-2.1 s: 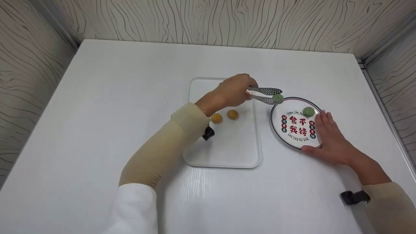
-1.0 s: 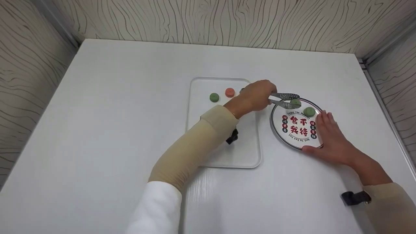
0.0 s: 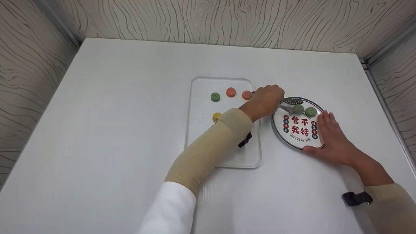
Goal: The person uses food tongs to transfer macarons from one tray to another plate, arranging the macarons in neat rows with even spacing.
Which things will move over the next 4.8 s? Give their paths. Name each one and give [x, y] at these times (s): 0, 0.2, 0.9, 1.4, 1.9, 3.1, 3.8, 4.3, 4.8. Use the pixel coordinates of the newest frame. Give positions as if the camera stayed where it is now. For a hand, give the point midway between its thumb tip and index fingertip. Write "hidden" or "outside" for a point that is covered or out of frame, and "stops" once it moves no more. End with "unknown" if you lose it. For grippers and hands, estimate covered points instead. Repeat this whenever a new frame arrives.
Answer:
metal food tongs: [286, 104] [286, 104] [286, 105] [286, 105] [286, 105] [286, 103] [283, 100] [282, 101] [278, 101]

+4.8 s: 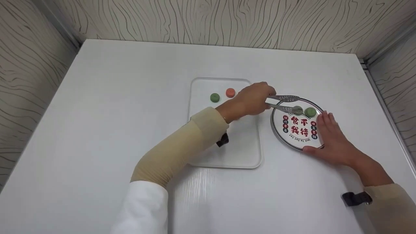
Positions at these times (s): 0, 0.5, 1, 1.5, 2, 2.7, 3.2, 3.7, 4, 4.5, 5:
metal food tongs: [277, 101] [269, 102] [260, 103] [251, 104] [245, 103] [229, 106] [219, 109] [209, 111] [206, 113] [199, 115] [199, 116]
left hand: [276, 108] [269, 110] [259, 110] [251, 110] [243, 110] [228, 114] [220, 116] [210, 119] [206, 120] [200, 122] [199, 123]

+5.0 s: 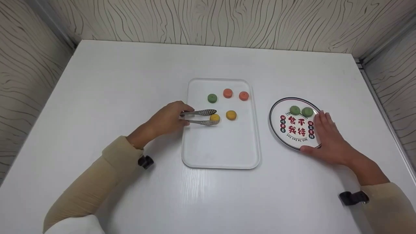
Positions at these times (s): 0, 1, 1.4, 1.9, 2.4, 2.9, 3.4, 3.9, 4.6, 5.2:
metal food tongs: [196, 117] [197, 117] [202, 115] [209, 112] [219, 109] [228, 107] [238, 107] [251, 106] [264, 104] [266, 104]
yellow macaron: [214, 118] [216, 118] [221, 117] [229, 114] [238, 111] [247, 110] [257, 109] [270, 108] [282, 108] [282, 107]
left hand: [197, 124] [197, 124] [202, 121] [210, 119] [219, 117] [227, 115] [236, 115] [249, 113] [262, 112] [264, 110]

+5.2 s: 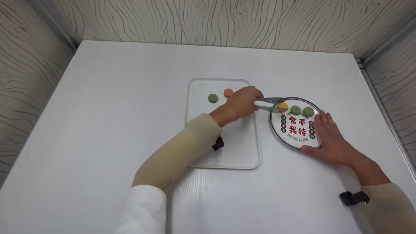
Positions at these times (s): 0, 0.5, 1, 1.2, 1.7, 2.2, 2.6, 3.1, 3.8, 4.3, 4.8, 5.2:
metal food tongs: [266, 104] [267, 104] [268, 104] [268, 104] [268, 104] [270, 104] [273, 108] [274, 108] [277, 107] [278, 106] [274, 99] [270, 96]
left hand: [265, 110] [265, 109] [266, 108] [266, 108] [266, 108] [268, 109] [270, 112] [271, 112] [275, 111] [276, 111] [272, 105] [269, 104]

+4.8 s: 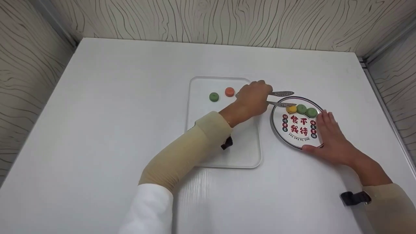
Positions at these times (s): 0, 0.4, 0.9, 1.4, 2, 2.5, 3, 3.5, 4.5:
metal food tongs: [276, 98] [272, 95] [267, 97] [260, 95] [253, 96] [244, 99] [233, 102] [224, 107] [216, 112]
left hand: [274, 104] [271, 103] [266, 104] [260, 102] [252, 104] [244, 108] [232, 109] [224, 114] [216, 118]

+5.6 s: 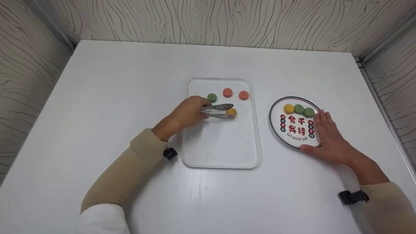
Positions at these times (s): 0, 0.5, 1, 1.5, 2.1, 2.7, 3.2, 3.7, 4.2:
metal food tongs: [214, 111] [220, 110] [230, 109] [246, 109] [263, 110] [274, 111] [286, 114] [294, 115] [296, 118]
yellow macaron: [231, 113] [237, 112] [248, 111] [263, 111] [279, 113] [290, 114] [302, 117] [308, 119] [309, 121]
left hand: [215, 118] [221, 117] [230, 117] [245, 117] [259, 116] [270, 117] [283, 119] [291, 120] [292, 123]

